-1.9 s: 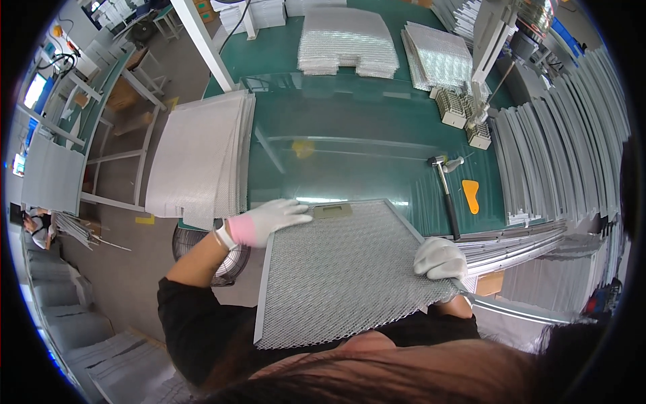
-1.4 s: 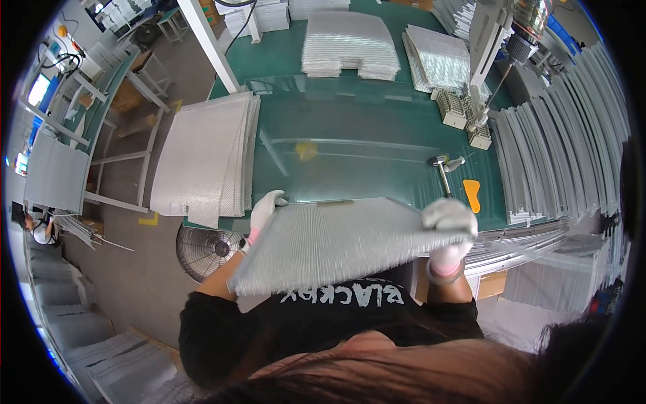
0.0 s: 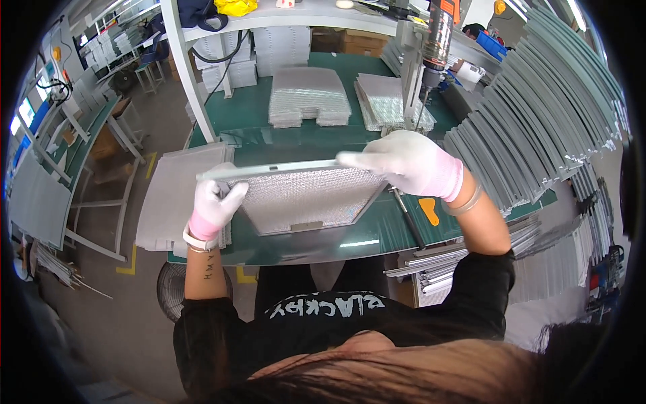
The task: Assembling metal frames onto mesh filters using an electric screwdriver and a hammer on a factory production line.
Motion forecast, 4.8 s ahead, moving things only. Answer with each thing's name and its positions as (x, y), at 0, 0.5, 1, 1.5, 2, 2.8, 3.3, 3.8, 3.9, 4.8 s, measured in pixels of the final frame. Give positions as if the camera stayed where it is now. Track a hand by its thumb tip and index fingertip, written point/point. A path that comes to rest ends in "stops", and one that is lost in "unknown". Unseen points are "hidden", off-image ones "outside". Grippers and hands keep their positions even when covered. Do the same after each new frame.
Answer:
metal-framed mesh filter: (306, 196) (294, 200) (287, 193) (290, 196) (299, 188) (308, 188) (304, 188) (305, 178) stops
black-handled hammer: (406, 214) (406, 214) (406, 214) (406, 214) (403, 208) (463, 202) (405, 215) stops
orange electric screwdriver with gray screw feeder: (428, 61) (428, 61) (428, 61) (428, 61) (428, 61) (428, 61) (428, 61) (427, 85) (427, 85) (403, 109)
left hand: (240, 184)/(240, 174) (244, 180)/(228, 164) (243, 165)/(220, 156) (239, 170)/(224, 154) (375, 188)/(393, 184) (390, 200)/(388, 165) (394, 197)/(380, 200) (395, 182)/(385, 185) (395, 183)/(386, 184) (393, 194)/(392, 186)
right hand: (383, 166)/(350, 155) (331, 176)/(296, 164) (326, 168)/(288, 153) (327, 163)/(296, 151) (408, 221)/(413, 216) (447, 238)/(448, 205) (425, 116)/(449, 88) (469, 35)/(459, 23) (455, 31)/(446, 28) (428, 77)/(389, 51)

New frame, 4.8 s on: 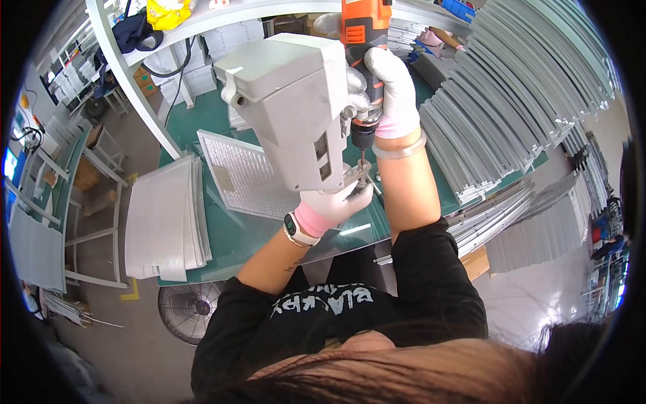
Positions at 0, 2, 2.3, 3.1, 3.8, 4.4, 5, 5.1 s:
metal-framed mesh filter: (264, 182) (273, 194) (269, 189) (271, 196) (269, 193) (262, 189) (237, 166) (233, 162)
orange electric screwdriver with gray screw feeder: (343, 96) (459, 89) (463, 76) (387, 114) (403, 74) (342, 103) (329, 121) (331, 128)
left hand: (365, 185)/(362, 177) (360, 182)/(346, 189) (361, 185)/(351, 184) (352, 197)/(352, 181) (363, 180)/(360, 176) (364, 187)/(362, 183) (361, 199)/(351, 195) (363, 198)/(353, 192)
right hand: (373, 49)/(325, 28) (487, 15)/outside outside (432, 80)/(408, 64) (492, 29)/(466, 18) (385, 42)/(325, 27) (397, 80)/(297, 63) (405, 86)/(295, 57)

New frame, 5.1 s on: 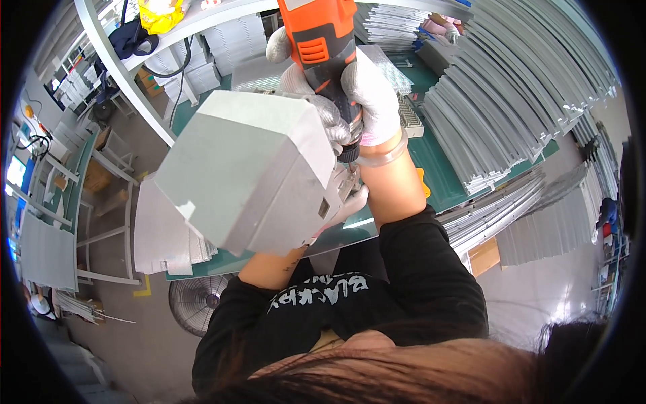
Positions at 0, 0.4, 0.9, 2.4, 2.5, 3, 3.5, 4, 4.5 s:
metal-framed mesh filter: (229, 160) (213, 146) (275, 225) (339, 268) (338, 268) (346, 273) (351, 273) (303, 243) (290, 184)
orange electric screwdriver with gray screw feeder: (308, 121) (320, 122) (367, 59) (332, 167) (328, 167) (313, 195) (326, 200) (356, 65) (408, 32)
left hand: (360, 190)/(349, 184) (357, 193)/(345, 183) (302, 282)/(286, 282) (325, 263)/(315, 256) (325, 261)/(319, 252) (337, 268)/(332, 254) (336, 270)/(333, 252) (294, 203)/(280, 202) (254, 119)/(242, 120)
right hand: (367, 71)/(268, 54) (364, 66)/(293, 55) outside (348, 143)/(349, 106) (346, 141)/(347, 106) (318, 204)/(300, 163) (334, 220)/(304, 176) (377, 12)/outside (419, 46)/outside

